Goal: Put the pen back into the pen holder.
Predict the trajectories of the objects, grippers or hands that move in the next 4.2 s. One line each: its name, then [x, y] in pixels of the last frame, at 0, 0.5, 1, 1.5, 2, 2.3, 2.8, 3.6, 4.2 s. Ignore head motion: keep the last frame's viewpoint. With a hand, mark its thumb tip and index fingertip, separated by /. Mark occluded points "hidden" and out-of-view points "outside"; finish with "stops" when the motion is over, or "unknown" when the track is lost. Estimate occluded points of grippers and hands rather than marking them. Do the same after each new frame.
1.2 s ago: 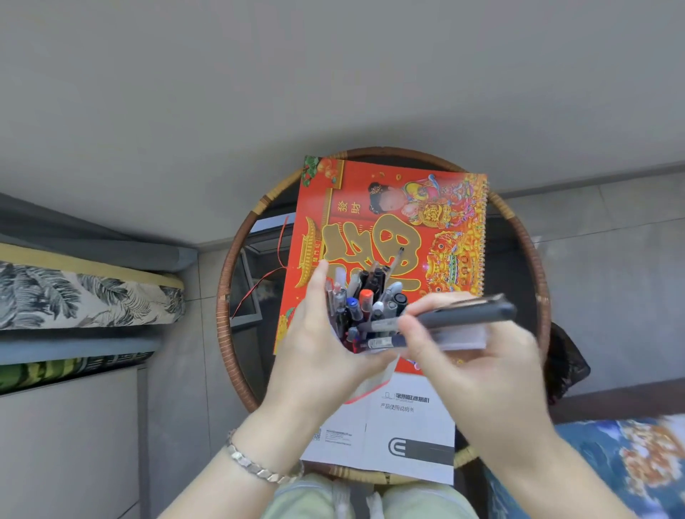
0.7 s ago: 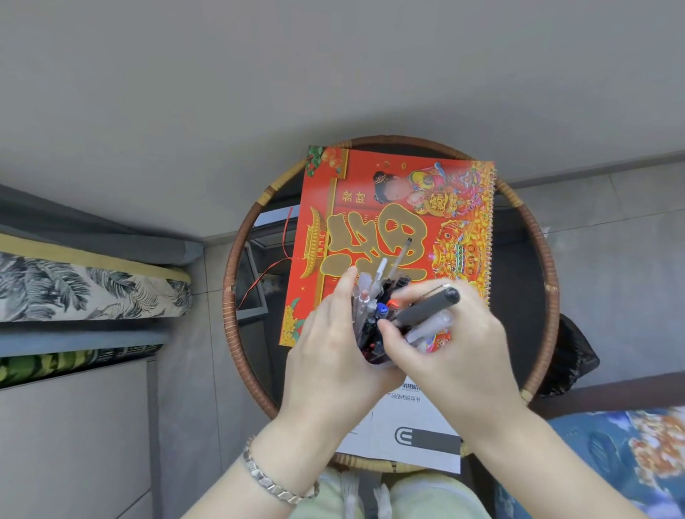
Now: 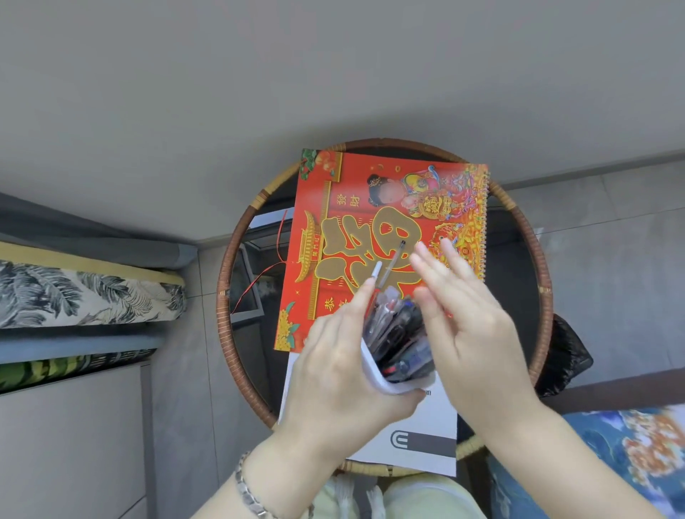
pen holder full of pens: [396, 353] [372, 340] [320, 304] [301, 311] [359, 332] [366, 336] [374, 346] [373, 336] [368, 340]
white pen: [375, 275] [375, 275] [373, 278] [411, 302] [467, 307] [497, 300] [422, 331] [388, 322] [381, 325]
translucent pen with black end: [392, 265] [392, 265] [390, 265] [419, 263] [485, 239] [512, 248] [402, 301] [414, 286] [489, 281]
left hand: [424, 390]/[377, 274] [395, 368]/[364, 267] [360, 331]/[301, 242] [335, 341]/[282, 259] [384, 371]/[345, 269] [383, 372]/[355, 276] [390, 386]/[377, 283] [385, 374]/[363, 278] [389, 383]/[358, 279]
right hand: [414, 285]/[403, 251] [349, 373]/[387, 267] [364, 281]/[398, 257] [410, 268]/[409, 290] [466, 252]/[472, 298] [472, 267]/[484, 303] [382, 330]/[410, 335] [403, 285]/[394, 307] [433, 287]/[466, 283]

